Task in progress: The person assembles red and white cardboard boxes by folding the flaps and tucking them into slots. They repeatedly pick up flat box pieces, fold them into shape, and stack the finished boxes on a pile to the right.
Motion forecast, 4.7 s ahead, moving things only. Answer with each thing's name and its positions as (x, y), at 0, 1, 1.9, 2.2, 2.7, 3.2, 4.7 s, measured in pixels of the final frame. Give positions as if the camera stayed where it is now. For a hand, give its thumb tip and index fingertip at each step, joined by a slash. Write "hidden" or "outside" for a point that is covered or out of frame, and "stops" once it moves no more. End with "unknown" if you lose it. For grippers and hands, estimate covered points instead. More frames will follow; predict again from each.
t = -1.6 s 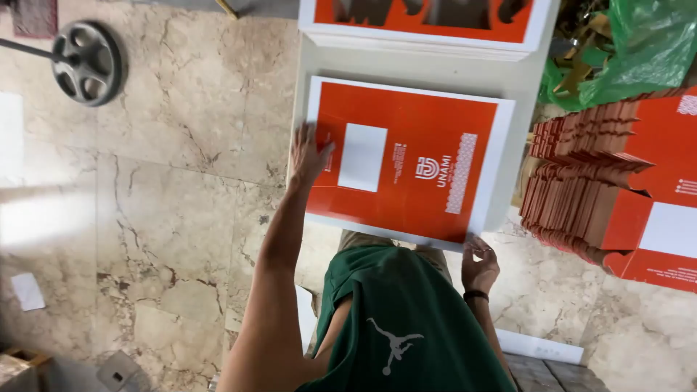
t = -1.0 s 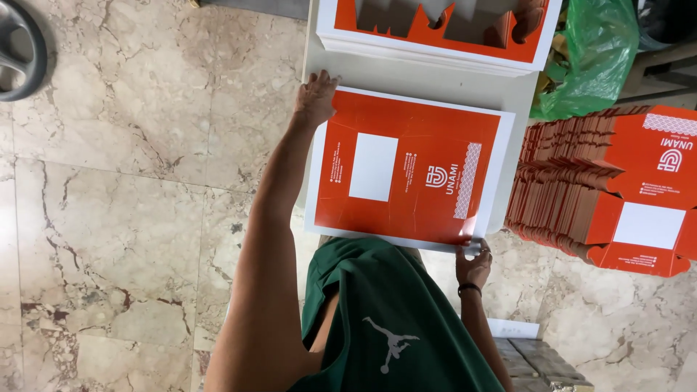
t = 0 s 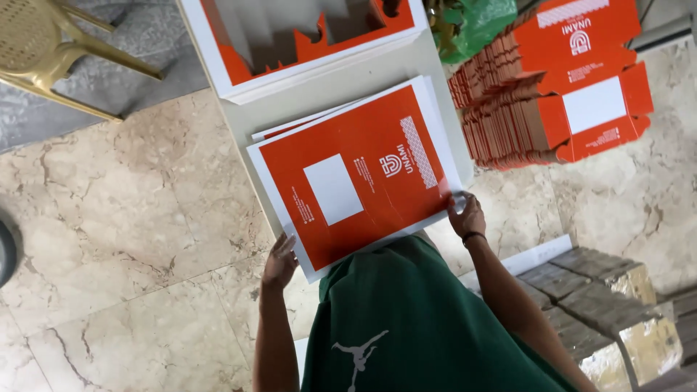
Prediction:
red die-cut box blank: (359, 180) (366, 192) (374, 183) (371, 183) (368, 181) (375, 187) (376, 177)
left hand: (293, 235)/(294, 226) (305, 273)/(290, 267) (439, 195)/(398, 164) (435, 199)/(403, 164) (397, 184)/(413, 140) (397, 183)/(406, 162) (382, 222)/(424, 204)
right hand: (449, 205)/(461, 195) (448, 216)/(445, 216) (457, 224)/(452, 224) (460, 209)/(461, 218) (436, 110)/(438, 128) (410, 124)/(431, 138) (412, 216)/(408, 235)

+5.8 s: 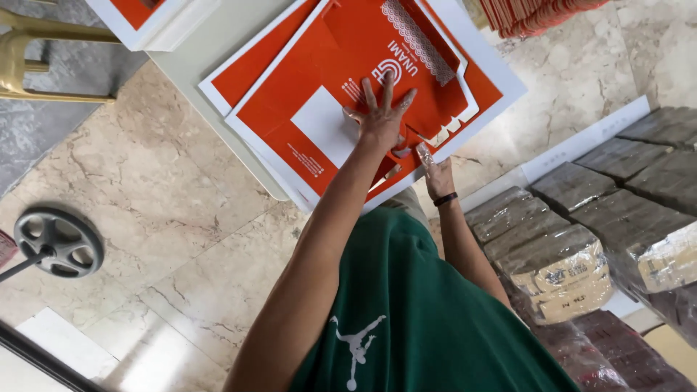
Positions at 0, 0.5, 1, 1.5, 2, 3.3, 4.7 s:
red die-cut box blank: (365, 100) (364, 97) (361, 102) (366, 102) (370, 100) (395, 117) (328, 135)
left hand: (388, 130)/(412, 84) (342, 189)/(348, 134) (326, 179)/(342, 134) (306, 155)/(329, 108) (318, 108)/(301, 74) (318, 172)/(310, 152) (412, 166)/(403, 121)
right hand: (419, 143)/(420, 138) (377, 175)/(381, 184) (364, 203)/(350, 188) (351, 211)/(349, 212) (360, 205)/(356, 209) (426, 197)/(427, 194) (420, 143)/(444, 143)

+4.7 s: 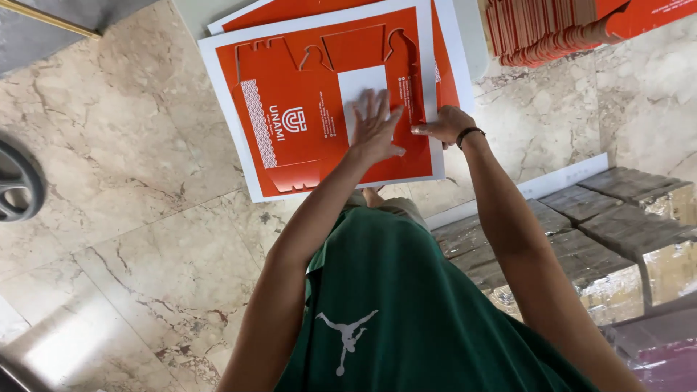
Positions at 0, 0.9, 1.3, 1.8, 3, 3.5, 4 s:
red die-cut box blank: (327, 107) (336, 110) (343, 100) (345, 103) (352, 104) (352, 98) (357, 103)
left hand: (401, 154)/(402, 109) (344, 109)/(321, 88) (273, 190)/(256, 174) (303, 178)/(275, 144) (373, 160)/(371, 99) (361, 145)/(371, 94) (363, 140)/(368, 90)
right hand: (414, 132)/(435, 139) (457, 132)/(445, 146) (442, 139)/(447, 136) (444, 137)/(427, 140) (386, 153)/(389, 159) (383, 148)/(379, 151) (385, 145)/(392, 150)

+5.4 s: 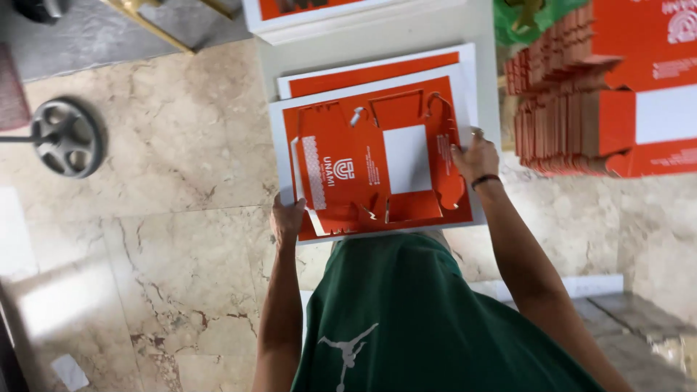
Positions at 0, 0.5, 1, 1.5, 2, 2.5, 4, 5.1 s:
red die-cut box blank: (376, 166) (378, 165) (378, 165) (378, 165) (378, 165) (378, 165) (669, 78) (655, 77)
red and white cardboard offcut frame: (376, 155) (372, 144) outside outside outside outside stops
left hand: (305, 199)/(283, 194) (291, 183)/(267, 171) outside outside (292, 36)/(294, 24) (305, 146)/(269, 124) outside (592, 18)/outside
right hand: (451, 149)/(472, 138) (458, 130)/(478, 112) outside outside (424, 3)/outside (457, 125)/(471, 103) (675, 194)/(671, 197) outside

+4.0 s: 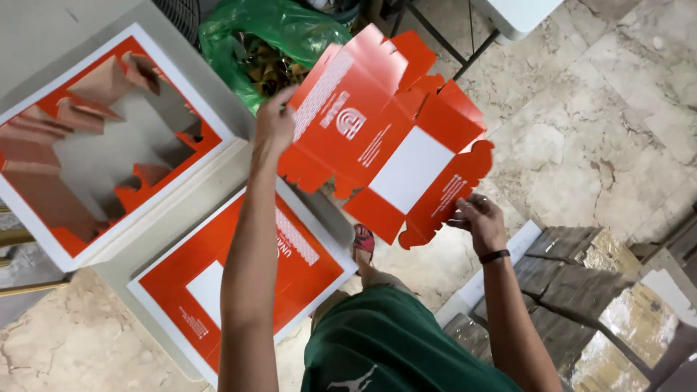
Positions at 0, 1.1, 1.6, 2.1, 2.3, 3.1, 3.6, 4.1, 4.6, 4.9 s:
red die-cut box blank: (387, 142) (407, 118) (399, 133) stops
red and white printed cardboard sheet: (245, 278) (245, 278) (245, 278) (240, 280) (243, 279) (235, 283) (219, 297) (224, 292) (230, 296) (228, 301)
left hand: (292, 111)/(299, 90) (339, 111)/(322, 103) (231, 324)/(201, 328) (249, 365)/(224, 355) (221, 378)/(197, 375) (204, 365)/(196, 363) (171, 387)/(177, 374) outside/(201, 383) outside/(172, 380) outside/(174, 391)
right hand: (457, 201)/(459, 201) (478, 127)/(489, 122) (370, 241)/(371, 238) (357, 258)/(366, 250) (359, 256)/(366, 250) (348, 264)/(359, 256) (345, 265)/(360, 256) (346, 262)/(367, 252) (353, 277)/(353, 273) (336, 283)/(337, 279)

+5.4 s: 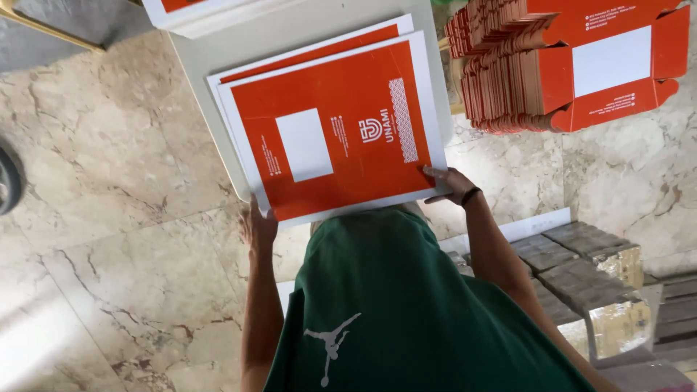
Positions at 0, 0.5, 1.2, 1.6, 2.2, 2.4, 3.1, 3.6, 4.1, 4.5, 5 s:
left hand: (274, 204)/(254, 188) (408, 146)/(370, 105) (365, 137)/(386, 84) (362, 135)/(379, 101) (328, 87)/(318, 53) (310, 84)/(295, 51) (348, 187)/(384, 175) (357, 170)/(391, 140) (354, 168)/(386, 146) (300, 210)/(316, 160) (292, 197)/(318, 158)
right hand: (421, 166)/(425, 168) (416, 168)/(425, 178) (415, 46)/(410, 68) (374, 55)/(379, 64) (469, 167)/(453, 170) (394, 190)/(380, 197) (363, 193)/(364, 214) (379, 178)/(372, 196) (375, 189)/(371, 204) (322, 206)/(324, 213) (298, 205)/(302, 231)

